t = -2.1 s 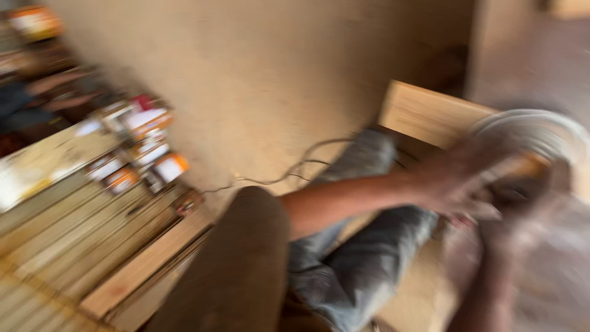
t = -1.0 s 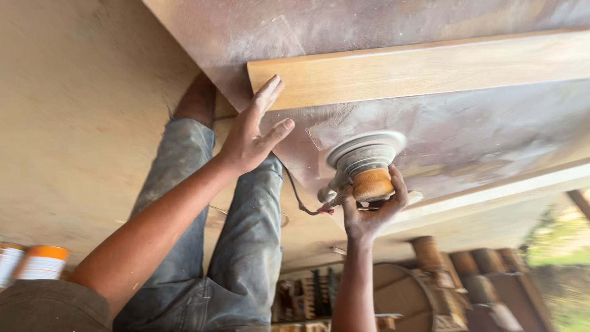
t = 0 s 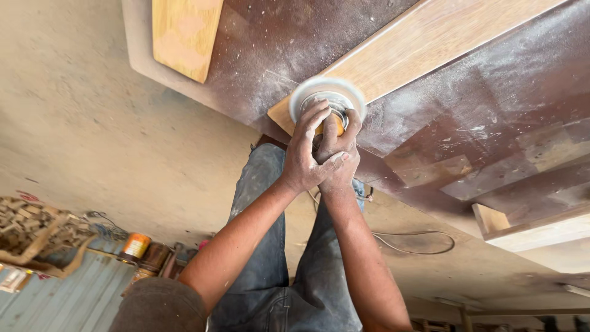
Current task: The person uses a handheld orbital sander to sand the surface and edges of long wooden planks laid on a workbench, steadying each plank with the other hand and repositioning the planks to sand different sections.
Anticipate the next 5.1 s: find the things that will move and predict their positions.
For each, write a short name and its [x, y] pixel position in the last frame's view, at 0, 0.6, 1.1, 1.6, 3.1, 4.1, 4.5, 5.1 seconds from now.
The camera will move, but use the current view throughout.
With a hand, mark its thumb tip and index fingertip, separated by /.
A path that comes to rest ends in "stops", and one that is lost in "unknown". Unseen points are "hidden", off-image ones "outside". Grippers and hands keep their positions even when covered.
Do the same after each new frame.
orange and grey orbital sander: [329, 115] [292, 131] [268, 122] [299, 89] [305, 118] [289, 142] [329, 122] [299, 130]
left hand: [349, 156]/[325, 107] [319, 161]/[322, 123] [287, 142]/[290, 121] [318, 113]/[316, 96] unknown
right hand: [321, 130]/[331, 109] [287, 138]/[312, 124] [258, 131]/[282, 114] [282, 118]/[313, 106] [292, 128]/[316, 122] [270, 146]/[298, 145] [311, 125]/[335, 129] [284, 129]/[305, 131]

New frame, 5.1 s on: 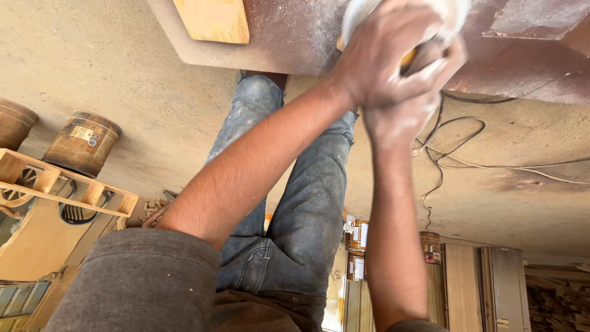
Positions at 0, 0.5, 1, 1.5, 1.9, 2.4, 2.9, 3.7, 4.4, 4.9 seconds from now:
orange and grey orbital sander: [407, 44] [391, 86] [396, 70] [413, 82] [388, 100] [413, 79] [419, 83] [395, 64] [388, 81] [356, 106]
right hand: [384, 52]/[418, 42] [369, 100]/[410, 90] [380, 89]/[407, 76] [390, 105]/[426, 87] [377, 134]/[398, 93] [391, 121]/[428, 83] [392, 116]/[430, 88] [371, 115]/[412, 85] [366, 127]/[405, 98] [361, 147]/[384, 121]

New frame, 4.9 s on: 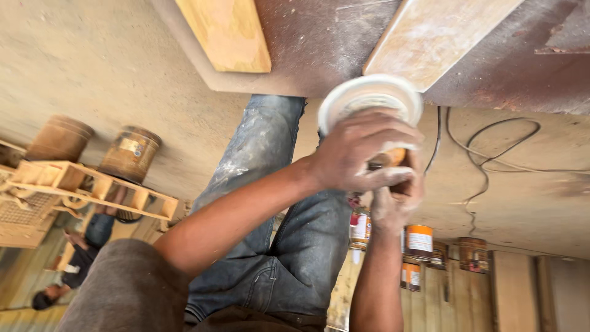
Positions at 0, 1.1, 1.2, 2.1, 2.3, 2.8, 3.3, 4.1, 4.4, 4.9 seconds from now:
orange and grey orbital sander: [376, 129] [389, 96] [378, 99] [416, 121] [424, 109] [403, 121] [400, 117] [403, 100] [403, 69] [475, 67]
left hand: [412, 175]/[416, 141] [403, 124]/[407, 116] [394, 123]/[398, 116] [436, 147]/[441, 138] [444, 137]/[449, 126] [418, 147]/[424, 136] [417, 136]/[421, 129] [427, 123]/[431, 114] [414, 100]/[420, 93] [493, 108]/[500, 90]
right hand: [382, 170]/[409, 141] [376, 138]/[398, 118] [367, 140]/[392, 119] [415, 157]/[436, 146] [424, 146]/[446, 135] [401, 151]/[427, 133] [401, 144]/[425, 126] [405, 131]/[433, 112] [403, 119]/[434, 98] [478, 124]/[515, 104]

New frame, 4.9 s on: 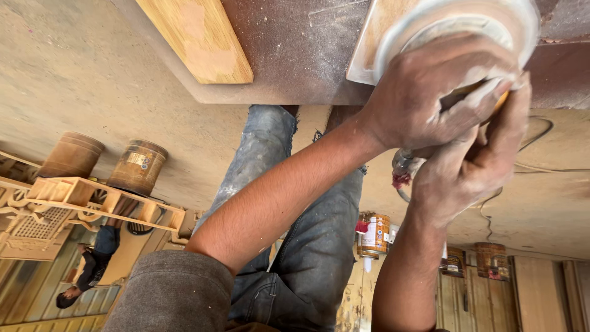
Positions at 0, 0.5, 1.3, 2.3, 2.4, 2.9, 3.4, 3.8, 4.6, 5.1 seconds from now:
orange and grey orbital sander: [461, 60] [399, 110] [403, 113] [381, 71] [375, 89] [421, 34] outside [400, 64] hidden [423, 59]
left hand: [483, 103]/[490, 83] [425, 136]/[429, 124] [430, 144]/[439, 128] [411, 101]/[419, 82] [395, 124]/[401, 103] unknown
right hand: [470, 122]/[508, 97] [412, 149]/[444, 121] [413, 153]/[445, 134] [395, 122]/[424, 95] [386, 133]/[410, 110] outside outside [433, 111]/[459, 78] outside [428, 68]/[461, 11]

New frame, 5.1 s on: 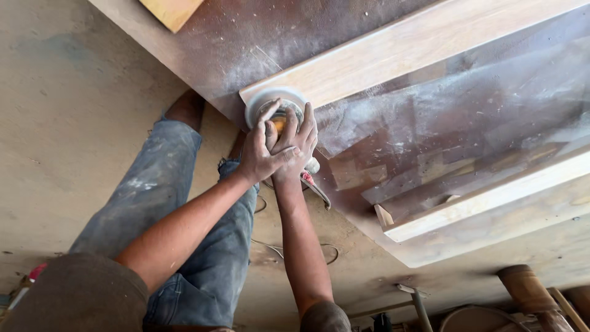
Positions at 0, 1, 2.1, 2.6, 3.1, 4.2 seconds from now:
orange and grey orbital sander: [278, 118] [288, 108] [258, 108] [337, 77] [327, 90] [363, 60]
left hand: [300, 153]/[279, 104] [315, 136]/[305, 100] [280, 130]/[267, 98] [382, 102]/[364, 65] [356, 113]/[346, 79] [388, 69]/[391, 46]
right hand: [275, 124]/[296, 111] [292, 105]/[312, 98] [263, 100]/[283, 95] [346, 72]/[355, 58] [334, 77]/[350, 67] [369, 56]/[375, 42]

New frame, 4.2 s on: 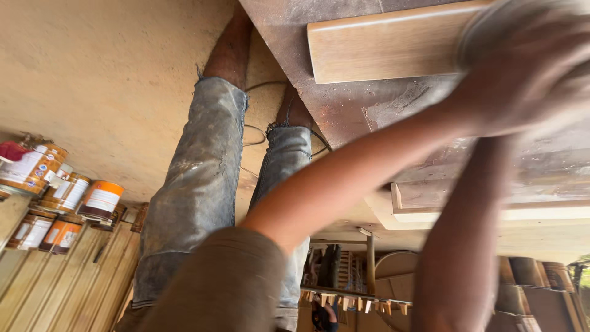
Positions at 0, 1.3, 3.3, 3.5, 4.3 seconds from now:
orange and grey orbital sander: [525, 41] [540, 54] hidden [567, 41] [345, 47]
left hand: [567, 73]/[586, 38] [576, 103]/outside unknown
right hand: [544, 41]/[551, 15] [554, 77]/[550, 51] unknown

